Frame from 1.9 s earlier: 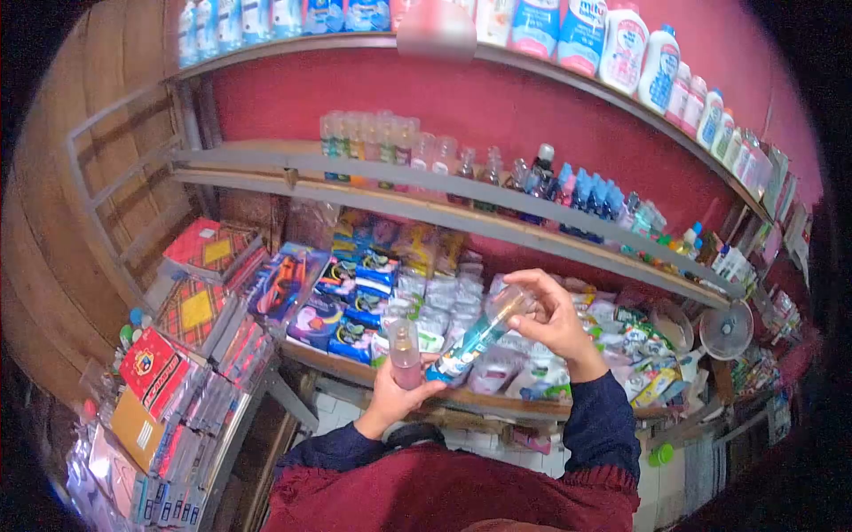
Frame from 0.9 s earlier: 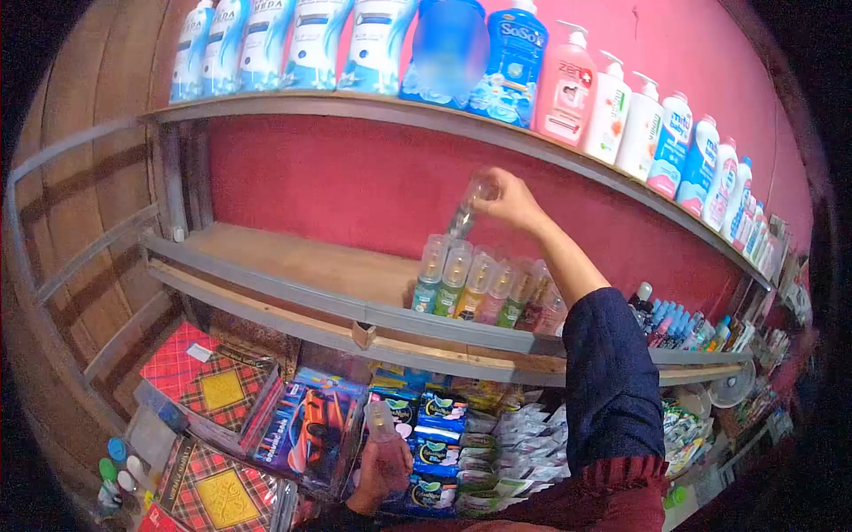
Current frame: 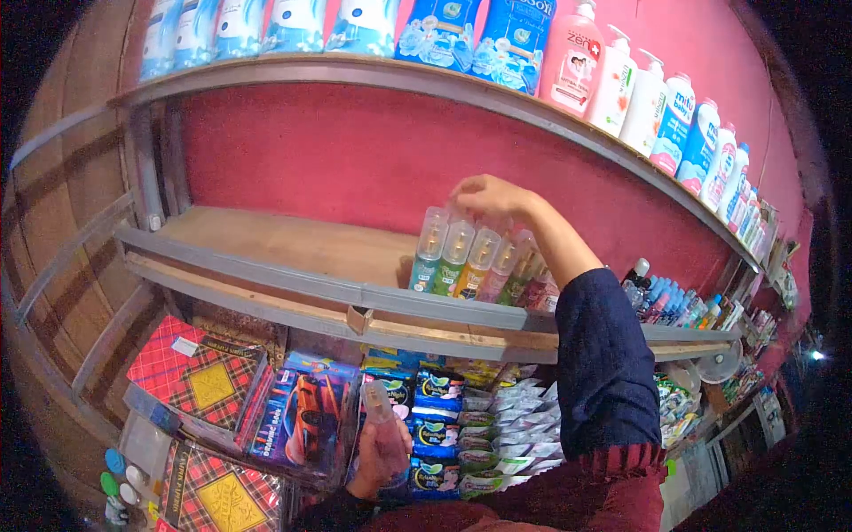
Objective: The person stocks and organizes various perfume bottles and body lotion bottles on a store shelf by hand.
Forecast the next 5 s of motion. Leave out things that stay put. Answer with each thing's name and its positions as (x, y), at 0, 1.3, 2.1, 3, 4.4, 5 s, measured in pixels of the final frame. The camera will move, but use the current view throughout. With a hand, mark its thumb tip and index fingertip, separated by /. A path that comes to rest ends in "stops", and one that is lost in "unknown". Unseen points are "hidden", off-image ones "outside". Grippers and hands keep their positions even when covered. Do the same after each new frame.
pink perfume spray bottle: (383, 426) (523, 157) (480, 218) hidden hidden hidden
left hand: (364, 421)/(399, 422) (403, 412)/(417, 384) (389, 415)/(400, 389) (574, 505)/(582, 496) unknown
right hand: (457, 201)/(453, 197) (538, 147)/(542, 111) (472, 214)/(476, 206) (628, 497)/(623, 492) unknown

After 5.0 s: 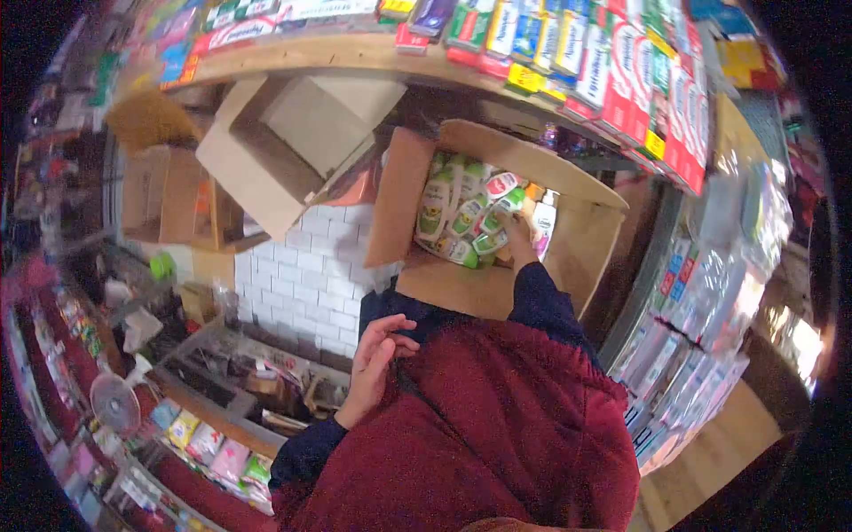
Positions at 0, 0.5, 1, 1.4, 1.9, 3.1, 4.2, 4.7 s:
white lotion bottle with green cap: (495, 227) (499, 224) (418, 309) (425, 312) (427, 246) (325, 486) outside outside
white lotion bottle with pink cap: (501, 185) (501, 185) (501, 185) (501, 185) (498, 183) (281, 486) outside outside
left hand: (388, 340)/(400, 317) (405, 326)/(416, 306) (422, 328)/(418, 300) (438, 318)/(441, 297) (436, 241)/(435, 236) (309, 506)/(315, 482) outside outside
right hand: (498, 215)/(510, 212) (496, 229)/(503, 219) (440, 337)/(422, 294) (460, 245)/(452, 242) (498, 179)/(502, 177) (295, 493)/(237, 460) outside outside

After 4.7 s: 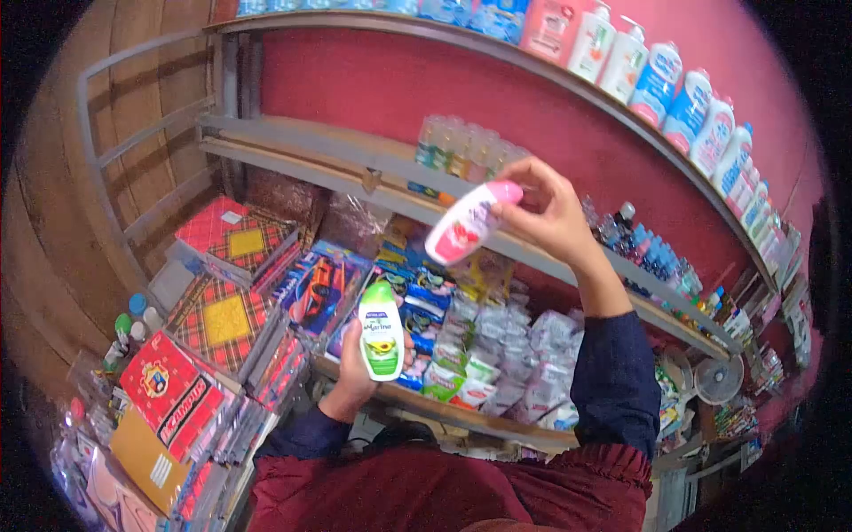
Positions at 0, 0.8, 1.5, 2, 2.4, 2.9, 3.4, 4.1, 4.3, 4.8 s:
white lotion bottle with green cap: (381, 331) (280, 158) (284, 159) (316, 138) (365, 101) (397, 138) (401, 148) stops
white lotion bottle with pink cap: (470, 222) (385, 115) (369, 140) (371, 136) (375, 139) (380, 142) (382, 142) (381, 142) (381, 143) (384, 118)
left hand: (350, 314)/(395, 304) (256, 147)/(288, 135) (262, 149)/(292, 138) (301, 124)/(328, 128) (365, 88)/(383, 89) (376, 152)/(390, 133) (380, 155)/(390, 141) (380, 154)/(394, 142) (384, 144)/(395, 132) (400, 184)/(408, 181)
right hand: (498, 209)/(502, 183) (390, 106)/(393, 92) (372, 137)/(373, 126) (371, 125)/(373, 116) (366, 78)/(366, 72) (398, 130)/(402, 118) (405, 147)/(407, 136) (402, 149)/(400, 135) (400, 123)/(401, 104) (559, 346)/(567, 340)

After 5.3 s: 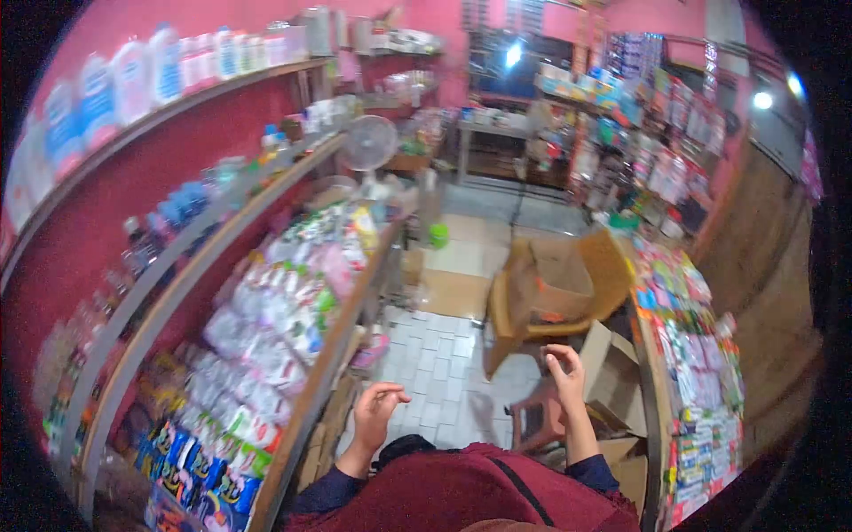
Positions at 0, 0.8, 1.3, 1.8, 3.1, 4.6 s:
white lotion bottle with green cap: hidden hidden (608, 477) (578, 499) (622, 447) (284, 413)
white lotion bottle with green cap: hidden hidden hidden hidden (565, 501) (298, 381)
left hand: (392, 396)/(398, 389) (577, 316)/(577, 319) (608, 387)/(607, 391) (615, 462)/(614, 465) (614, 444)/(606, 450) (283, 418)/(289, 400)
right hand: (549, 358)/(548, 351) (583, 372)/(588, 370) (589, 479)/(592, 479) (577, 497)/(580, 506) (572, 495)/(573, 505) (299, 373)/(280, 353)

